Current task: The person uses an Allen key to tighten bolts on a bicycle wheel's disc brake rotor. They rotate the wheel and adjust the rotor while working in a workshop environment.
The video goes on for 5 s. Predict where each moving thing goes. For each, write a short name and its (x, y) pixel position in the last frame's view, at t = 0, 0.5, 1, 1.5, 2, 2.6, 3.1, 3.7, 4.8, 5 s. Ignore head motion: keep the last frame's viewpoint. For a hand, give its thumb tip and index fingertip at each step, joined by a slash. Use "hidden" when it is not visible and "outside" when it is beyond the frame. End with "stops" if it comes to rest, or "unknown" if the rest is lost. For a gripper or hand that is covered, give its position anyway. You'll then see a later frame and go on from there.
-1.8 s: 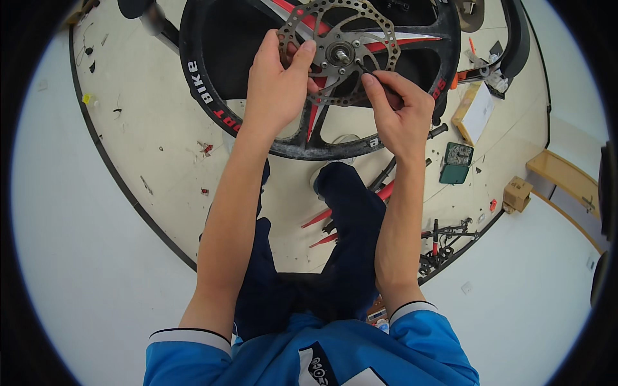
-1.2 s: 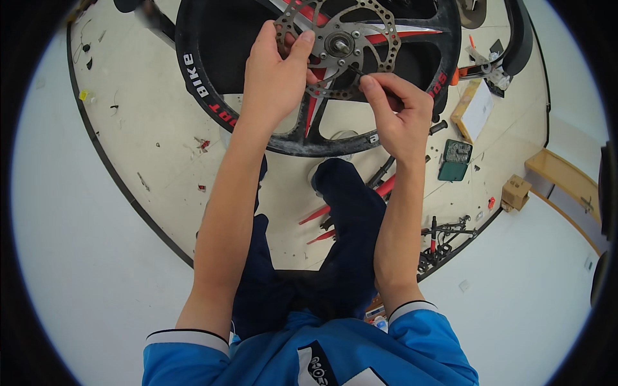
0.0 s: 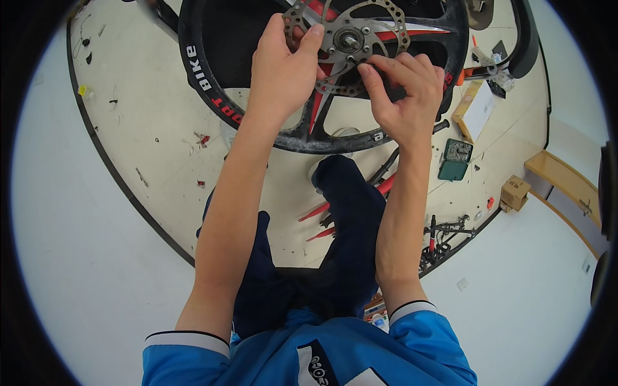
black Allen key: (359, 64) (357, 68) (358, 71) (349, 57) (353, 57) (355, 59) (347, 60) (347, 58) (350, 65) (348, 64)
left hand: (320, 29)/(306, 40) (319, 28)/(309, 41) (319, 30)/(310, 42) (310, 30)/(314, 44) (261, 15)/(258, 21) (306, 22)/(287, 31) (293, 16)/(276, 23) (337, 39)/(312, 31) (305, 17)/(310, 38) (295, 16)/(308, 40)
right hand: (362, 69)/(371, 64) (358, 74)/(372, 77) (360, 75)/(371, 80) (354, 63)/(367, 73) (355, 63)/(367, 75) (361, 62)/(369, 73) (348, 68)/(364, 74) (348, 67)/(360, 70) (342, 70)/(358, 71) (343, 70)/(356, 69)

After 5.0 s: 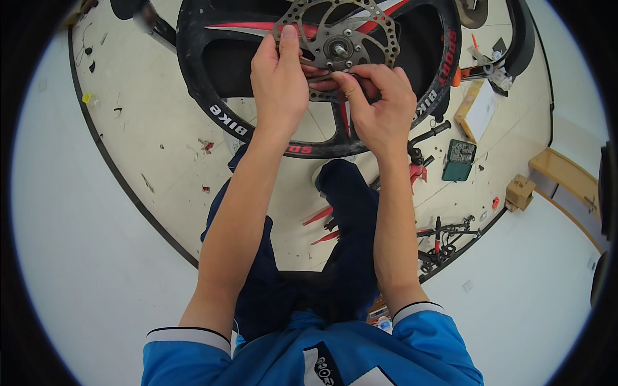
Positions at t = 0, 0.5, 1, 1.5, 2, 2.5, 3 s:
black Allen key: (343, 71) (342, 74) (360, 81) (362, 81) (360, 87) (364, 84) (408, 57)
left hand: (288, 26)/(303, 49) (291, 25)/(305, 45) (300, 29)/(307, 43) (305, 34)/(311, 37) (301, 32)/(309, 36) stops
right hand: (338, 77)/(351, 75) (334, 77)/(347, 75) (352, 83)/(363, 74) (375, 88)/(391, 83) (378, 98)/(390, 100) (378, 101)/(383, 99) (393, 86)/(386, 76)

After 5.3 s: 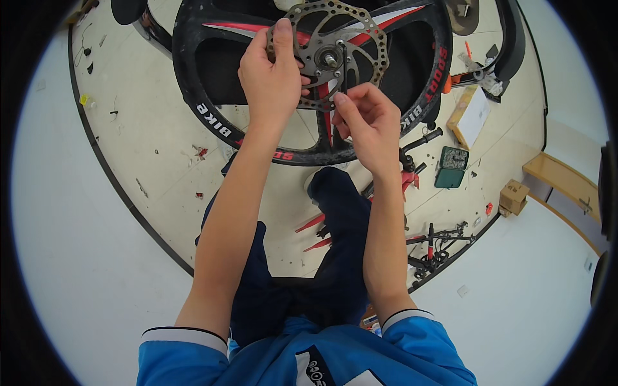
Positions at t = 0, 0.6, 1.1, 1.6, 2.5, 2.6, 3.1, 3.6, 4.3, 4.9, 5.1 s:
black Allen key: (345, 74) (340, 71) (371, 63) (381, 54) (387, 42) (386, 39) (370, 26) (369, 23) (391, 54) (389, 67) (388, 70)
left hand: (286, 21)/(297, 43) (288, 16)/(285, 36) (288, 15)/(286, 40) (327, 53)/(315, 24) (333, 82)/(341, 50) (328, 85)/(338, 53) (318, 70)/(325, 54) (324, 61)/(331, 50) (339, 79)/(341, 58) (336, 75)/(344, 59) (338, 74)/(345, 60)
right hand: (336, 95)/(338, 106) (346, 67)/(337, 108) (400, 77)/(388, 78) (430, 70)/(411, 52) (364, 42)/(358, 41) (362, 40)/(361, 36) (345, 31)/(344, 26) (346, 33)/(339, 48) (370, 52)/(356, 65) stops

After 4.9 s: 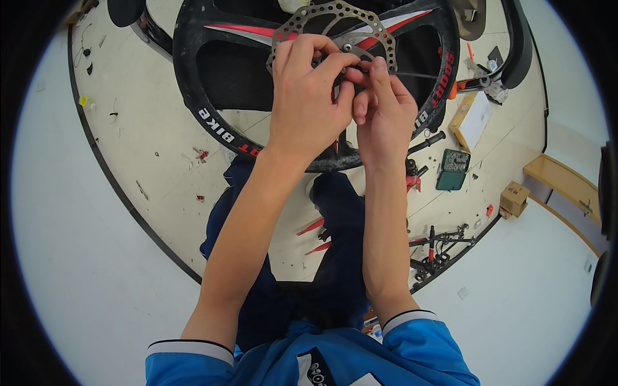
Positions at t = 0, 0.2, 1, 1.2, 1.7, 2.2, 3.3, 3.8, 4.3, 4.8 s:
black Allen key: (398, 73) (397, 77) (392, 57) (391, 51) (393, 56) (387, 50) (407, 63) (390, 88) (389, 88) (380, 101)
left hand: (344, 81)/(352, 64) (345, 80)/(353, 66) (349, 64)/(354, 57) (350, 66)/(352, 58) (315, 27)/(287, 8) (328, 25)/(305, 10) (323, 39)/(297, 5) (329, 41)/(300, 8) (319, 43)/(288, 8) (319, 43)/(288, 7)
right hand: (382, 59)/(360, 68) (382, 61)/(361, 72) (408, 40)/(398, 53) (404, 34)/(397, 47) (401, 38)/(397, 47) (391, 35)/(397, 45) (393, 53)/(376, 69) (387, 73)/(367, 81) (384, 73)/(364, 80) (386, 84)/(361, 86)

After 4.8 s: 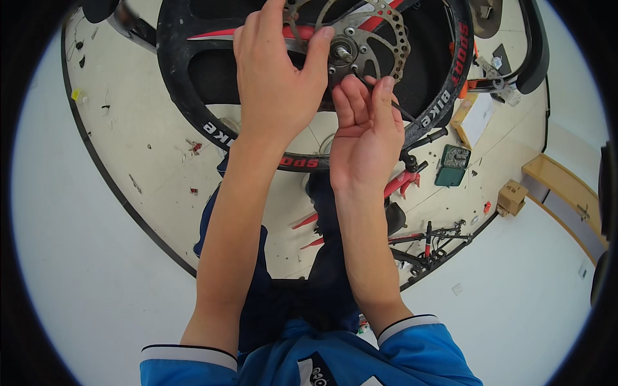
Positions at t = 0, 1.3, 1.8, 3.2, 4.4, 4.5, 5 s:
black Allen key: (388, 98) (395, 91) (391, 88) (386, 75) (385, 110) (391, 116) (355, 109)
left hand: (322, 31)/outside (363, 61)/outside (357, 58)/outside (360, 43)/outside (359, 104)/(355, 93) (351, 125)/(355, 108) (314, 87)/(332, 73)
right hand: (396, 81)/(367, 81) (389, 71)/(371, 77) (447, 82)/(426, 89) (434, 51)/(396, 14) (411, 68)/(425, 106) (420, 71)/(432, 110) (362, 117)/(376, 119)

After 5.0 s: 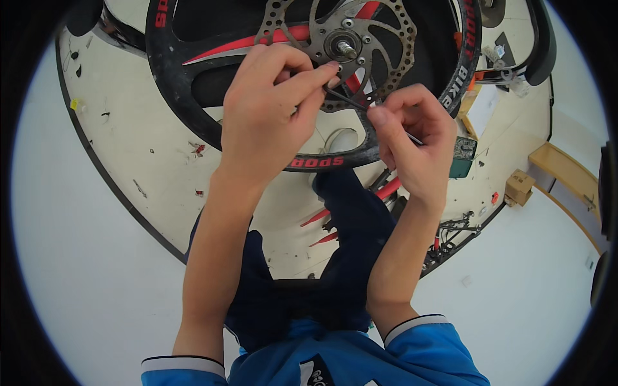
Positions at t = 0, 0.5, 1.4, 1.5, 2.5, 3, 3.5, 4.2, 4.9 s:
black Allen key: (359, 106) (362, 98) (337, 100) (342, 97) (333, 104) (325, 103) (330, 105) (330, 101) (370, 76)
left hand: (315, 84)/(334, 68) (317, 82)/(329, 64) (320, 79)/(329, 66) (325, 81)/(334, 66) (322, 73)/(335, 62) (320, 78)/(332, 66) (318, 77)/(331, 67) (311, 10)/outside (313, 10)/outside
right hand: (367, 114)/(383, 116) (370, 101)/(371, 105) (347, 108)/(337, 133) (351, 103)/(344, 129) (330, 122)/(323, 142) (316, 118)/(311, 140) (323, 121)/(327, 152) (324, 115)/(328, 154) (396, 72)/(386, 99)

